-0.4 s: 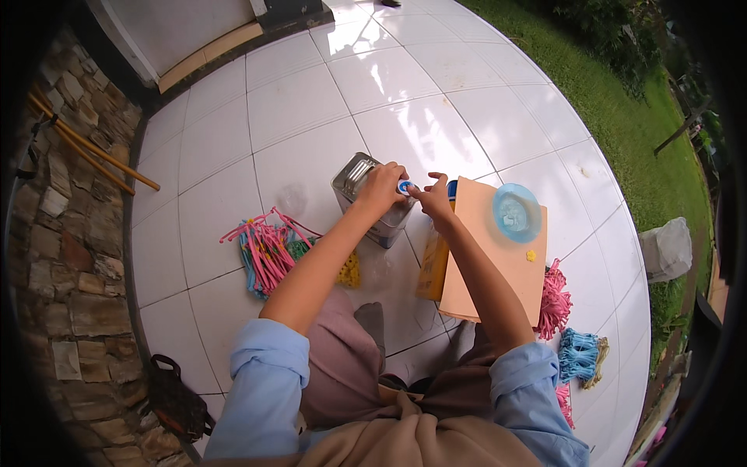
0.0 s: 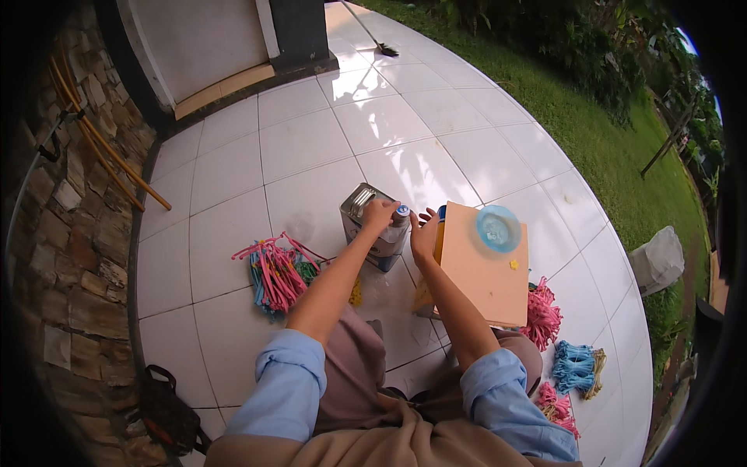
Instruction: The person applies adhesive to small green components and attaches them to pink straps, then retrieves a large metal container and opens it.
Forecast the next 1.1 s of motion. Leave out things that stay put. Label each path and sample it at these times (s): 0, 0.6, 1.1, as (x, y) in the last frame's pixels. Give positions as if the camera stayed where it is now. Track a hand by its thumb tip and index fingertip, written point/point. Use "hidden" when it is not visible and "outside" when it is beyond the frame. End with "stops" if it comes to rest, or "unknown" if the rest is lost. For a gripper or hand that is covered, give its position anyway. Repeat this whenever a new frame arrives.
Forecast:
large rectangular metal can: (375, 226) (375, 227) (388, 217)
left hand: (398, 203)/(391, 206) (399, 206)/(387, 200) (438, 318)/(433, 309)
right hand: (406, 215)/(422, 209) (395, 229)/(422, 219) (467, 338)/(473, 314)

